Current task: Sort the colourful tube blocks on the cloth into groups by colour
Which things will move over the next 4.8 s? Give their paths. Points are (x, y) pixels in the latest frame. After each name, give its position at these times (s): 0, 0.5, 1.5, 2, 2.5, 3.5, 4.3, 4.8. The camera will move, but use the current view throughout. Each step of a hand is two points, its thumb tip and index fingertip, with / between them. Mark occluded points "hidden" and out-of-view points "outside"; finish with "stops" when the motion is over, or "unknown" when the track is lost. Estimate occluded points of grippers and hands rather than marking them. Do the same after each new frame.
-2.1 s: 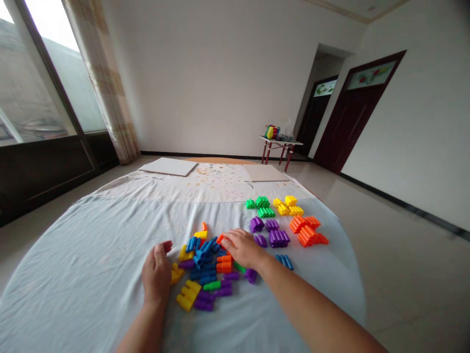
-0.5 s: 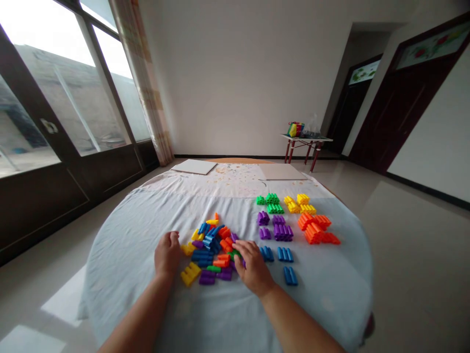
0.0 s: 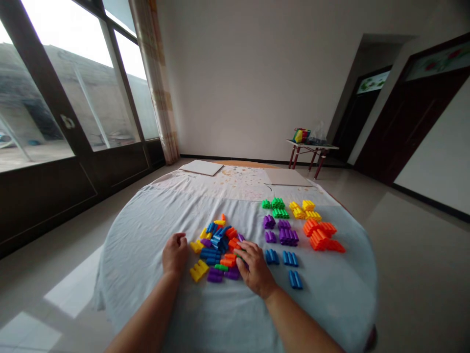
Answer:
orange double tube block: (234, 245) (240, 253) (237, 249) (243, 245) (242, 253) (308, 218) (319, 215) (316, 217)
right hand: (239, 259)/(233, 251) (247, 252)/(240, 241) (241, 260)/(236, 241) (248, 257)/(245, 232) (244, 262)/(239, 242) (309, 226)/(308, 211) (323, 222)/(313, 212) (321, 223)/(308, 213)

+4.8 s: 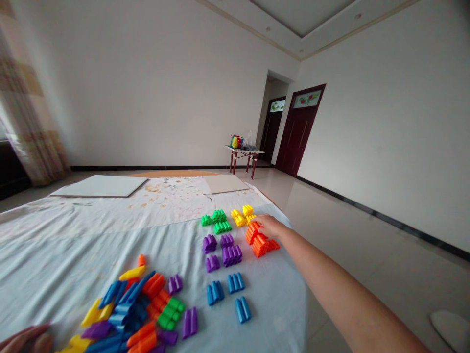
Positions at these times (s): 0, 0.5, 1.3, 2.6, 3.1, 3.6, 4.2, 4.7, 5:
orange tube block: (142, 339) (142, 339) (159, 326) (262, 235) (262, 236) (263, 236) hidden hidden hidden
orange tube block: (159, 304) (159, 304) (159, 304) (159, 304) (159, 304) (159, 304) (158, 308) (156, 322) (156, 326)
right hand: (261, 229)/(250, 223) (248, 230)/(237, 224) (164, 322)/(157, 312) (267, 240)/(260, 227) (267, 242)/(259, 231) (266, 239)/(258, 229) (158, 320)/(160, 307) (168, 328)/(141, 317) (160, 336)/(140, 326)

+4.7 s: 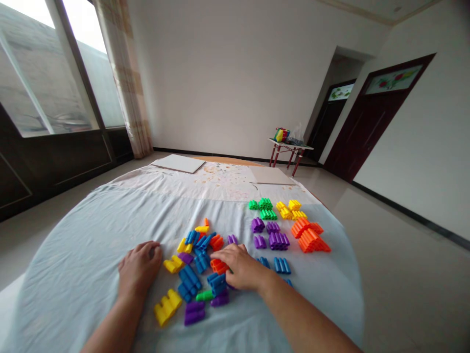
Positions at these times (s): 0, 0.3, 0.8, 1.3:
right hand: (228, 272)/(211, 257) (223, 275)/(210, 262) (222, 279)/(218, 268) (220, 270)/(221, 268)

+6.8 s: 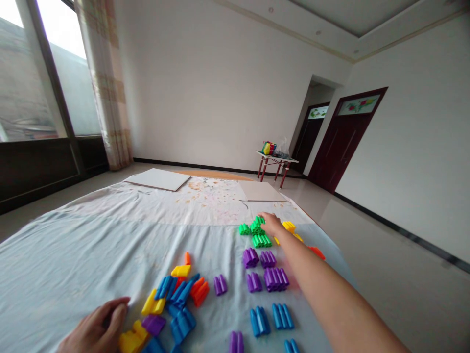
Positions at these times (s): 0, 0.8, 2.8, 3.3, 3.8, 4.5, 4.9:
orange tube block: (200, 291) (200, 291) (308, 242) (308, 243) hidden hidden hidden
right hand: (265, 225)/(257, 216) (218, 277)/(208, 270) (313, 252)/(298, 238) (312, 251)/(298, 238) (302, 247)/(287, 235) (204, 300)/(202, 275) (197, 309)/(193, 279)

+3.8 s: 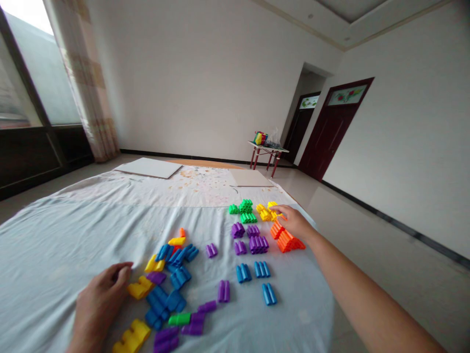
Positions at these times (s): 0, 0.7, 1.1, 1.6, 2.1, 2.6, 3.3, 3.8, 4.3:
blue double tube block: (190, 253) (190, 253) (189, 258) (204, 271) (199, 277) (240, 256) (242, 272) stops
right hand: (279, 219)/(268, 210) (196, 262)/(194, 244) (191, 268)/(186, 247) (207, 284)/(196, 264) (194, 292)/(196, 268) (246, 265)/(235, 241) (238, 278)/(225, 257) outside/(183, 302) (182, 316)/(173, 293)

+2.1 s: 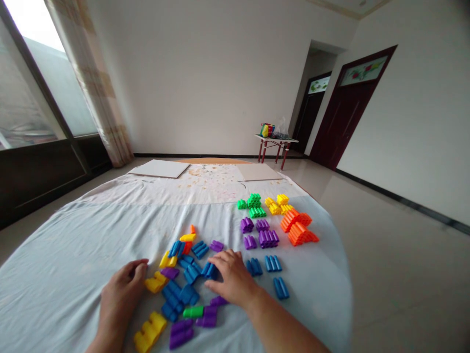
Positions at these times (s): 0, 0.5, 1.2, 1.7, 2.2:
blue double tube block: (210, 271) (250, 250) (252, 266) stops
right hand: (206, 285)/(207, 262) (255, 260)/(243, 236) (248, 273)/(233, 252) (199, 344)/(196, 295) (194, 308)/(185, 287)

